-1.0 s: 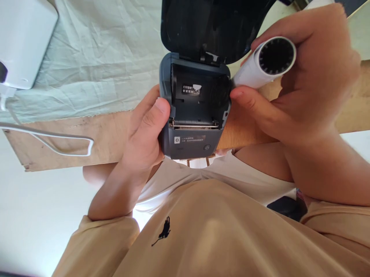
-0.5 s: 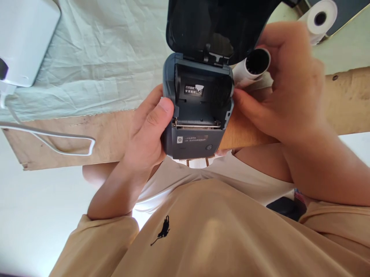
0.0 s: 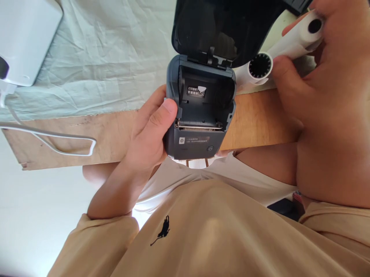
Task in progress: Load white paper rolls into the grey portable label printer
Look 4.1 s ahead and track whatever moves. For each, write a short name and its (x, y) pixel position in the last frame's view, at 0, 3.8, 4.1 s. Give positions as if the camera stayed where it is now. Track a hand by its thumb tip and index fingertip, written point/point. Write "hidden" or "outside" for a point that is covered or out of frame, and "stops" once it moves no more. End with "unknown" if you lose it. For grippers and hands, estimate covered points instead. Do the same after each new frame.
grey portable label printer: (201, 106) (194, 129) (196, 124)
left hand: (187, 100)/(197, 94) (227, 161)/(188, 104) (221, 141)/(187, 101)
right hand: (272, 72)/(283, 6) (287, 173)/(319, 161) (283, 180)/(298, 172)

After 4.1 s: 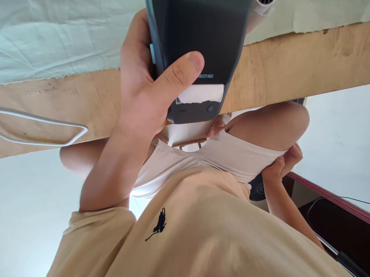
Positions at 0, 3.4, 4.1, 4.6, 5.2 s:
grey portable label printer: (197, 55) hidden (192, 64) (189, 62) (187, 56)
right hand: (271, 149)/(283, 141) (262, 130)/(255, 134) unknown

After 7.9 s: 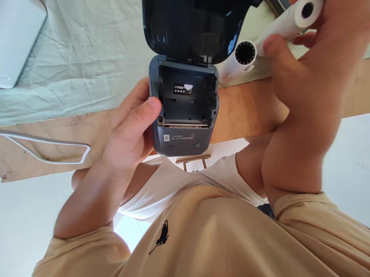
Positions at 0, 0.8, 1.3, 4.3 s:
thin white paper roll with wide black core: (238, 60) (234, 61) (195, 80) hidden
thick white paper roll with narrow core: (292, 23) (282, 16) stops
left hand: (139, 89)/(177, 82) (145, 80)/(174, 80) (141, 99)/(170, 83) (174, 140)/(178, 96)
right hand: (259, 59)/(270, 17) (221, 72)/(221, 45) (200, 86)/(175, 65) (183, 106)/(171, 64)

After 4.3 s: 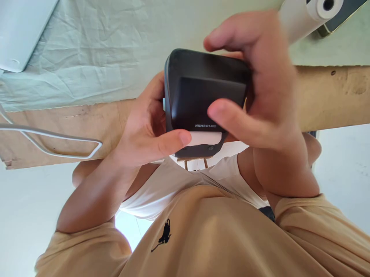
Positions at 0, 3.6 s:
grey portable label printer: (203, 102) (193, 95)
right hand: (209, 95)/(194, 51) (282, 63)/outside

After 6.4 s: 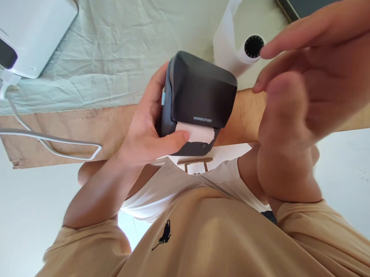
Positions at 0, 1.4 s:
dark smartphone: (304, 8) (300, 37)
left hand: (188, 133)/(183, 80) (189, 124)/(187, 88)
right hand: (247, 76)/(233, 59) (276, 63)/(313, 2)

